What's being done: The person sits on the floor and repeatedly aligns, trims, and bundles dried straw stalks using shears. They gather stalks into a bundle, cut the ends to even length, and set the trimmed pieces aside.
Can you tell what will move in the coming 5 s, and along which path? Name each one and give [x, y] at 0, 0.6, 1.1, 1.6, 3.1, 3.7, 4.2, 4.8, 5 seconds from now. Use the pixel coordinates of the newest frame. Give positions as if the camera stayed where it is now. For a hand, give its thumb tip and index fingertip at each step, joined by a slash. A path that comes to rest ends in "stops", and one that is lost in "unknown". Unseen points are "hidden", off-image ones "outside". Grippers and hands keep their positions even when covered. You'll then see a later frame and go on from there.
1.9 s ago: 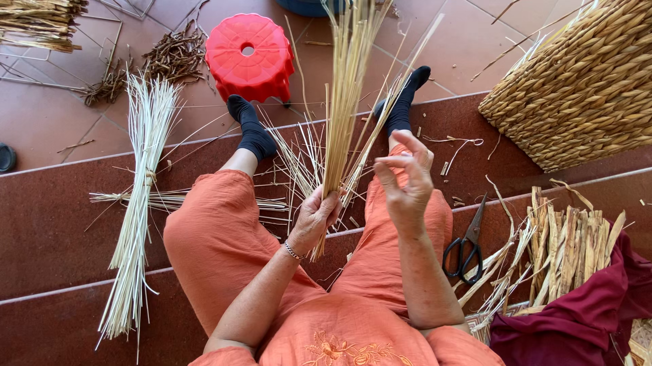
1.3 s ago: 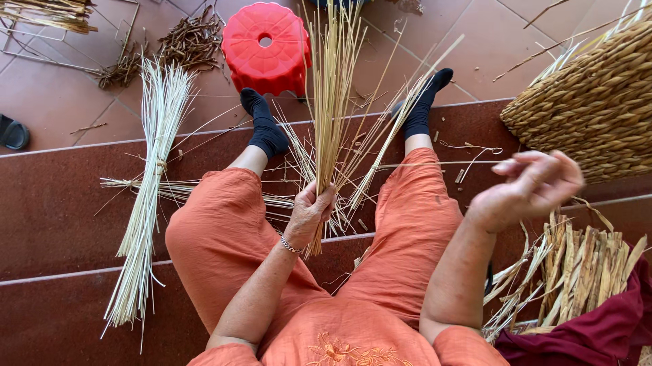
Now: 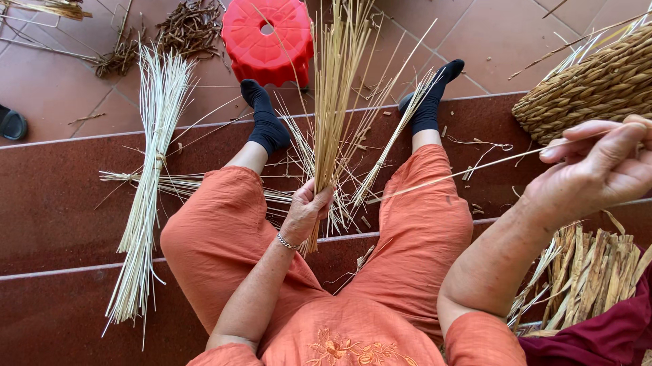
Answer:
bundle of tan straw stalks: [329, 122] [320, 125] [330, 125] [339, 125] [374, 124] [340, 137] [253, 132] [316, 129] [328, 131]
left hand: [330, 188]/[336, 188] [325, 186]/[330, 182] [330, 186]/[336, 182] [336, 190]/[339, 184] [345, 195]/[348, 191] [337, 192]/[344, 190] [272, 163]/[279, 160] [316, 177]/[322, 178] [326, 185]/[329, 186]
right hand: [624, 120]/[603, 123] [375, 138]/[371, 131] [352, 155]/[344, 158] [348, 162]/[352, 159] [373, 126]/[378, 127] [412, 118]/[419, 109] [471, 99]/[479, 96] [346, 150]/[341, 138] [335, 153]/[334, 139]

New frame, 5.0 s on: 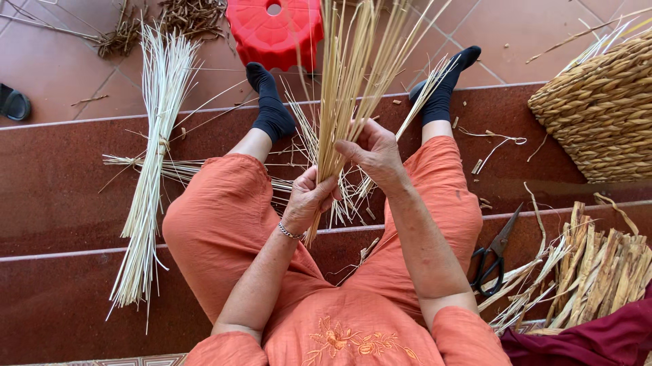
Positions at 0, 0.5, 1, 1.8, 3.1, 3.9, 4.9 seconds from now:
bundle of tan straw stalks: [335, 120] [346, 127] [347, 122] [348, 122] [334, 119] [341, 122] [334, 118]
right hand: [342, 143]/[341, 128] [359, 145]/[356, 137] [362, 148]/[375, 137] [428, 104]/[432, 109] [420, 94]/[420, 91] [495, 72]/[498, 75] [400, 101]/[392, 98]

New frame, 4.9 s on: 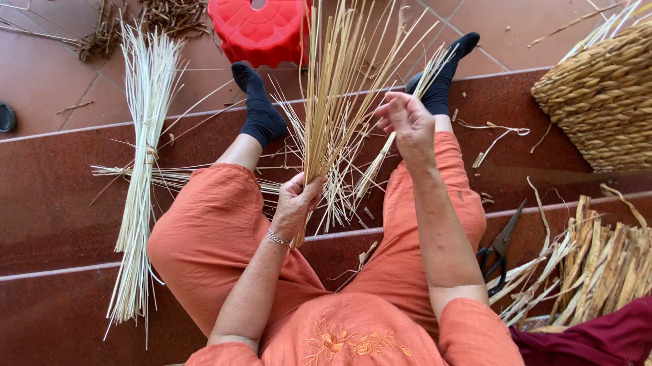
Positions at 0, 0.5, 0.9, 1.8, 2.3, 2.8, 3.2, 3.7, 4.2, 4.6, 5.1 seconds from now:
bundle of tan straw stalks: [326, 122] [332, 125] [269, 128] [324, 126] [334, 133] [334, 132] [340, 133] [337, 134] [335, 133] [342, 137] [343, 138]
left hand: [319, 180]/[326, 181] [327, 184]/[330, 187] [290, 166]/[299, 171] [325, 184]/[334, 185] [323, 183]/[336, 188] [329, 187]/[336, 185] [332, 191]/[338, 190] [333, 193]/[337, 191] [333, 193]/[337, 192] [337, 193]/[342, 189] [331, 190]/[340, 194]
right hand: [394, 102]/[386, 99] [368, 134]/[371, 130] [434, 99]/[433, 103] [334, 148]/[338, 126] [350, 145]/[348, 140] [355, 147]/[350, 133] [385, 123]/[374, 118] [392, 124]/[384, 120] [414, 120]/[392, 106] [395, 119]/[392, 122] [575, 104]/[564, 100]

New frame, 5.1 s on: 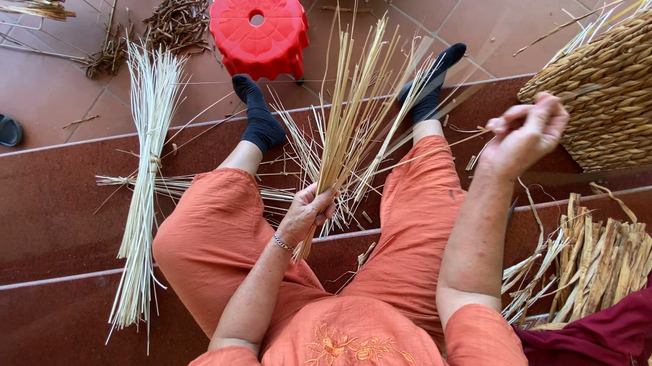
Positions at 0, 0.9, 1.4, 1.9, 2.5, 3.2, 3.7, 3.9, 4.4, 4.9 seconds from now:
bundle of tan straw stalks: [339, 140] [322, 131] [344, 139] [346, 142] [346, 140] [353, 148] [355, 147] [355, 148] [357, 148] [336, 136]
left hand: [329, 190]/[337, 195] [324, 188]/[329, 188] [325, 186]/[340, 186] [325, 188]/[342, 184] [329, 190]/[339, 193] [335, 195]/[346, 204] [335, 196]/[345, 206] [334, 195]/[344, 206] [333, 194]/[345, 195] [330, 190]/[335, 186]
right hand: [554, 102]/[544, 98] [359, 154]/[350, 129] [356, 148]/[356, 140] [364, 147]/[363, 138] [418, 140]/[444, 129] [373, 115]/[384, 104] [383, 105]/[384, 87] [381, 112]/[384, 93] [402, 109]/[405, 111] [499, 79]/[499, 83]

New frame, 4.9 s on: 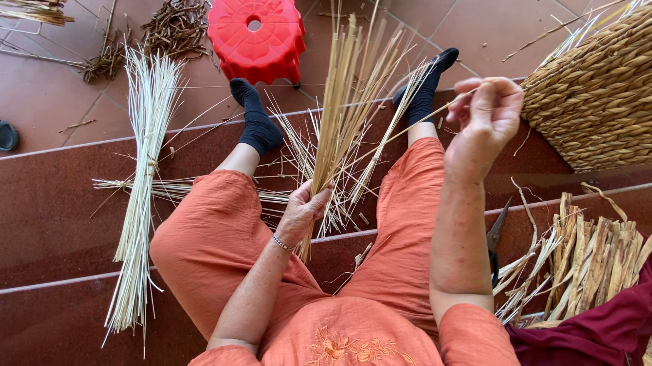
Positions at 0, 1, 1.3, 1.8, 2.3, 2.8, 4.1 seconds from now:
bundle of tan straw stalks: [333, 137] [305, 135] [315, 134] [346, 141] [365, 137] [385, 123] [369, 130]
black-handled shears: [493, 244] [493, 244] [493, 244] [493, 244] [493, 244] [482, 245] [505, 199]
left hand: [327, 191]/[332, 187] [310, 182]/[311, 178] [318, 185]/[320, 180] [326, 185]/[336, 187] [337, 188]/[338, 195] [350, 173]/[352, 179] [335, 185]/[341, 184]
right hand: [489, 80]/[489, 84] [372, 129]/[381, 110] [341, 149]/[341, 129] [364, 149]/[358, 143] [397, 181]/[397, 165] [466, 264]/[484, 258] [478, 214]/[507, 181]

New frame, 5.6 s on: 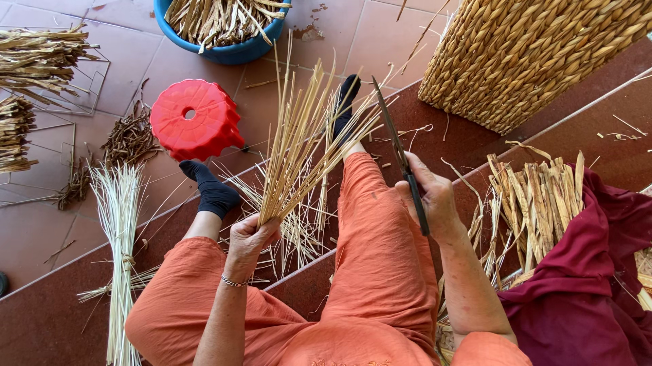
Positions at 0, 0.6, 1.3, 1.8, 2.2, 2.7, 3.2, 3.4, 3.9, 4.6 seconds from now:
bundle of tan straw stalks: [289, 163] [288, 166] [311, 175] [283, 169] [270, 170] [262, 164] [274, 175] [285, 169] [320, 161] [353, 154]
black-handled shears: [405, 168] [418, 163] [394, 160] [424, 155] [412, 173] [444, 224] [439, 240] [420, 238] stops
left hand: [274, 222]/[279, 218] [277, 220]/[284, 218] [287, 228]/[291, 223] [279, 222]/[285, 222] [273, 218]/[282, 219] [259, 186]/[279, 182] [272, 184]/[288, 178] [278, 189]/[297, 188] [299, 202]/[304, 200] [283, 200]/[286, 197]
right hand: [398, 184]/[404, 151] [415, 190]/[420, 150] [385, 183]/[402, 142] [423, 179]/[427, 148] [412, 190]/[414, 160] [441, 235]/[462, 215] [447, 251]/[460, 239] [426, 209]/[429, 202] [308, 163]/[299, 164] [350, 148]/[339, 152]

